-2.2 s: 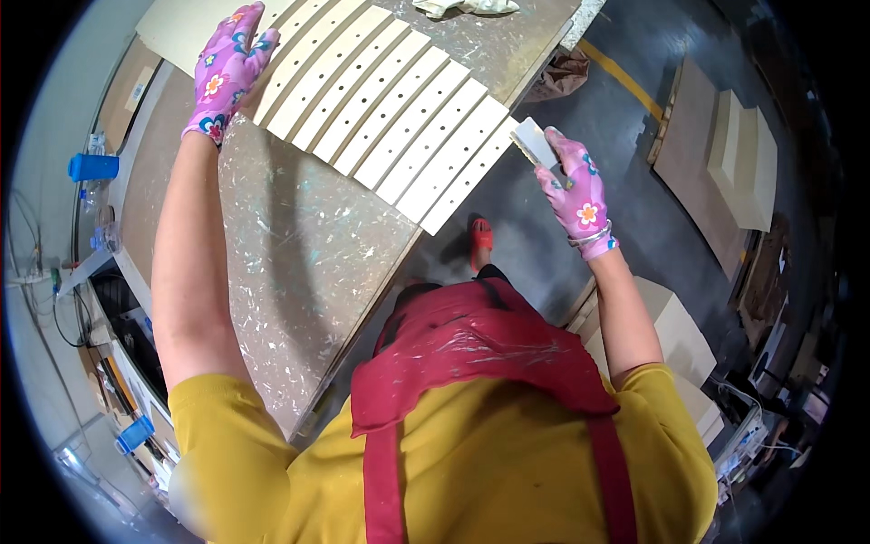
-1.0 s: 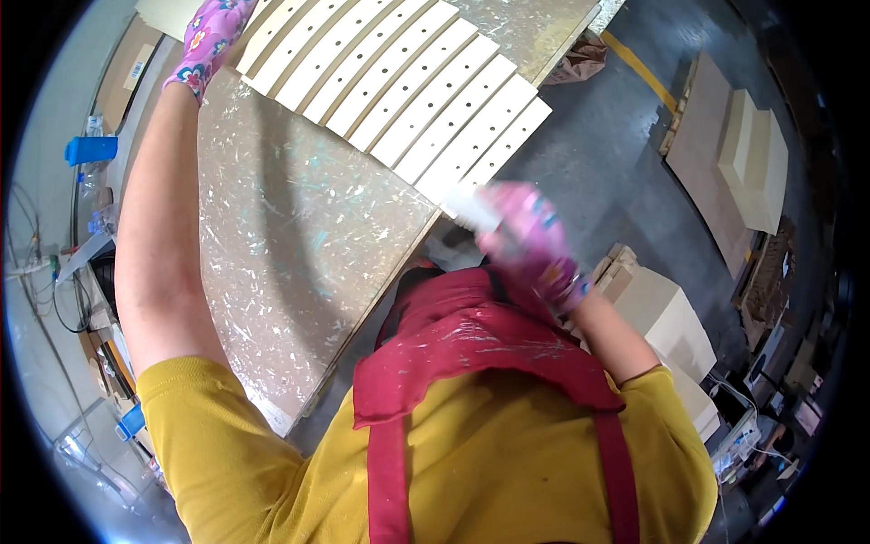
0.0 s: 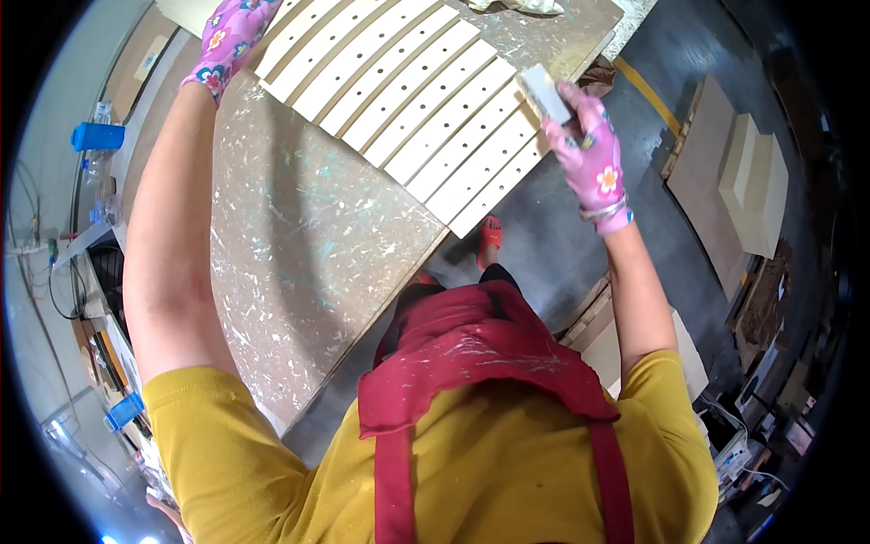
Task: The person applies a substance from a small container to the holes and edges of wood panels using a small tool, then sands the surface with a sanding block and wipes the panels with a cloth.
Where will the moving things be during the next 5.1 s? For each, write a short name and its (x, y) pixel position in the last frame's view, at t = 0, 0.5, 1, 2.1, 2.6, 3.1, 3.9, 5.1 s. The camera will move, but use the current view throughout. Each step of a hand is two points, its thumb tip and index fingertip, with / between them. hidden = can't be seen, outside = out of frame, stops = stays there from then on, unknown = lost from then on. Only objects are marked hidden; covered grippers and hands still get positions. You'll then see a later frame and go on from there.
grey sanding block: (544, 94) (414, 220) (482, 98) (522, 58) (408, 136) (359, 133) (476, 4) (319, 87)
left hand: (276, 3)/outside outside outside outside outside outside outside outside
right hand: (542, 124)/(556, 89) (441, 237)/(431, 192) (488, 126)/(490, 86) (529, 82)/(535, 43) (426, 172)/(415, 126) (394, 157)/(370, 114) (486, 29)/outside (359, 100)/(336, 68)

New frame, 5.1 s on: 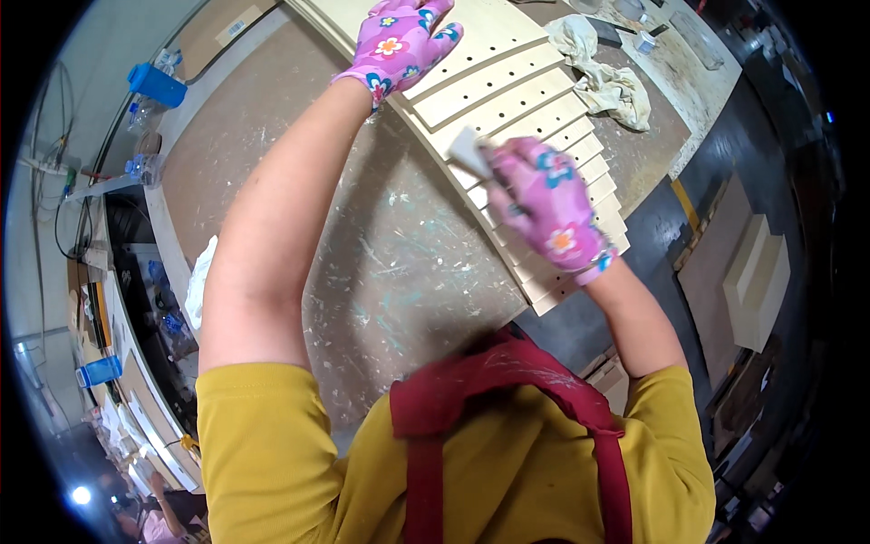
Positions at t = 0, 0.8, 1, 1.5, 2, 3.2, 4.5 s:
grey sanding block: (472, 154) (570, 84) (451, 118) (575, 36) (561, 37) (446, 77) (211, 317)
left hand: (460, 33)/(447, 3) (448, 29)/(447, 2) (454, 28)/(455, 3) (451, 27)/outside (448, 26)/(452, 0) (447, 30)/(457, 4) (295, 425)/(300, 417)
right hand: (505, 182)/(495, 144) (573, 121)/(576, 79) (489, 155)/(478, 110) (586, 69)/(591, 36) (554, 66)/(561, 38) (491, 113)/(478, 73) (224, 309)/(225, 292)

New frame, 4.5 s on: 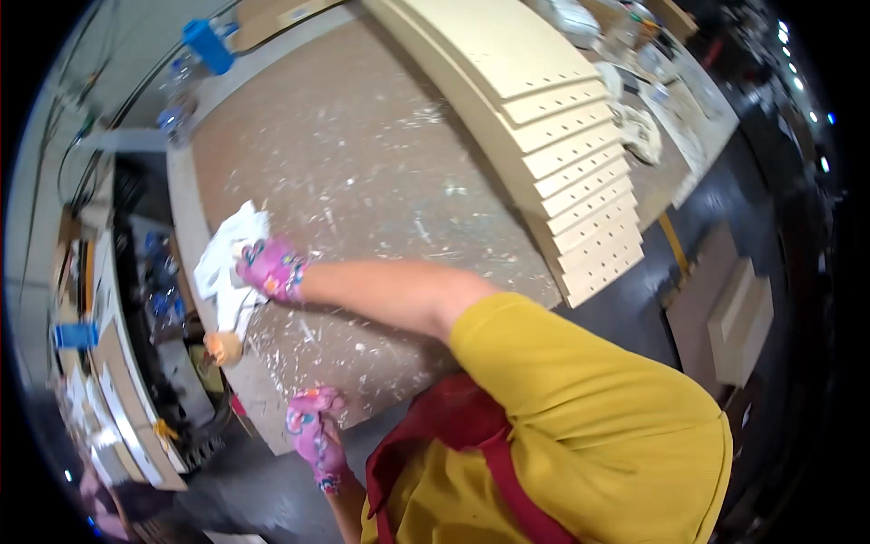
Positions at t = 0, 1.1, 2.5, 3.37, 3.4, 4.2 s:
grey sanding block: (239, 275) hidden (272, 229) (272, 229) (272, 229) hidden
stained cream wiping cloth: (633, 125) (652, 98) (635, 71) (569, 105) (577, 99) (539, 147)
left hand: (319, 407)/(324, 398) (508, 36)/(500, 13) (520, 38)/(510, 13) (522, 36)/(510, 13) (521, 36)/(509, 13) (513, 37)/(503, 14)
right hand: (246, 275)/(249, 259) (647, 111)/(652, 96) (613, 93)/(598, 76) (531, 167)/(515, 146) (555, 145)/(541, 126) (522, 187)/(510, 152)

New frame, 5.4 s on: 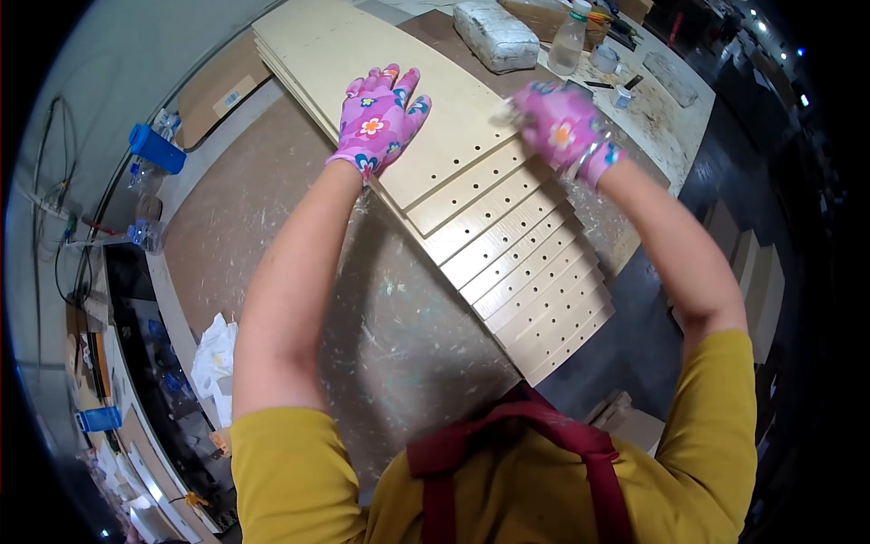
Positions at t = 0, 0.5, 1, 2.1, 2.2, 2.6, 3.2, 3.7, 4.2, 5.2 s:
stained cream wiping cloth: (514, 112) (569, 125) (499, 219) (598, 164) (571, 166) (584, 172) (489, 293) (440, 341) (468, 331) (566, 263)
right hand: (527, 128)/(525, 115) (568, 136)/(562, 117) (468, 254)/(451, 223) (605, 166)/(592, 142) (583, 173)/(570, 148) (591, 171)/(582, 154) (516, 302)/(506, 273) (477, 349)/(470, 329) (501, 330)/(482, 300) (557, 299)/(550, 267)

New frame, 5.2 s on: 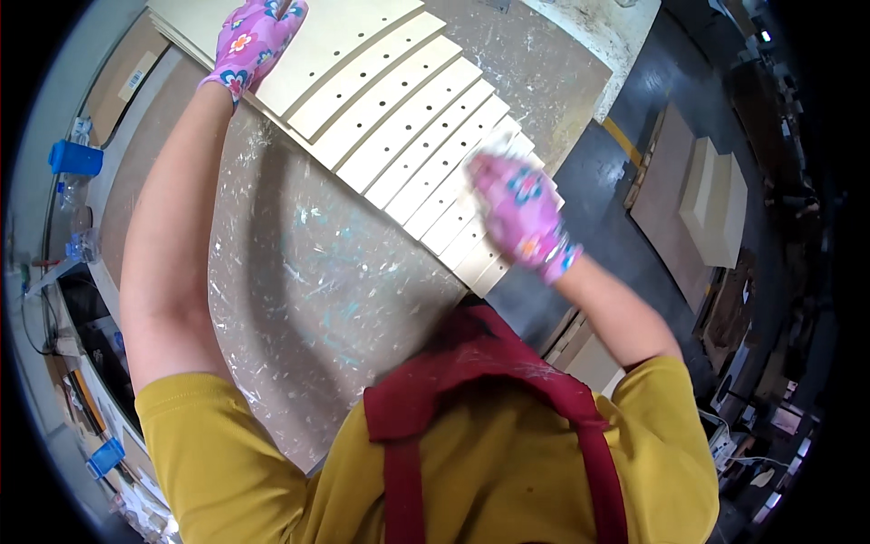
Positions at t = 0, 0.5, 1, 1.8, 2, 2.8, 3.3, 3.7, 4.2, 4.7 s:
stained cream wiping cloth: (498, 152) (485, 122) (520, 163) (423, 263) (486, 272) (482, 257) (454, 287) (462, 285) (544, 238) (496, 311)
right hand: (495, 195)/(479, 159) (510, 148)/(497, 118) (533, 181)/(522, 152) (444, 291)/(425, 270) (519, 256)/(509, 228) (490, 238)/(489, 208) (486, 284)/(473, 259) (489, 261)/(491, 234) (575, 213)/(582, 198) (518, 294)/(517, 276)

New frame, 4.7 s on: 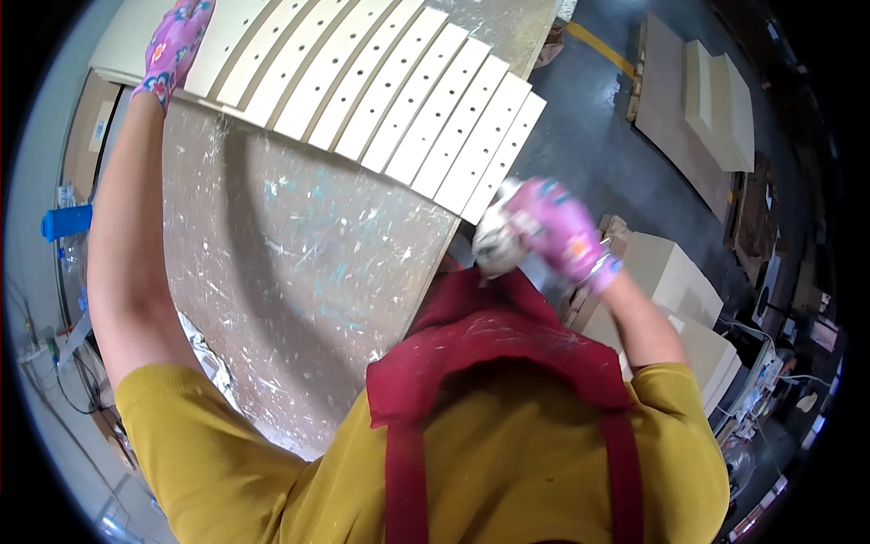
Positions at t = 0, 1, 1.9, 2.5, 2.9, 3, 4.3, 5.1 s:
stained cream wiping cloth: (498, 237) (482, 197) (540, 113) (524, 148) (534, 151) (525, 152) (543, 80) (551, 141)
right hand: (519, 213)/(512, 194) (492, 206)/(490, 191) (546, 122)/(546, 113) (455, 188)/(441, 167) (459, 175)/(441, 147) (443, 195)/(428, 169) (561, 60)/(555, 57) (523, 136)/(524, 115)

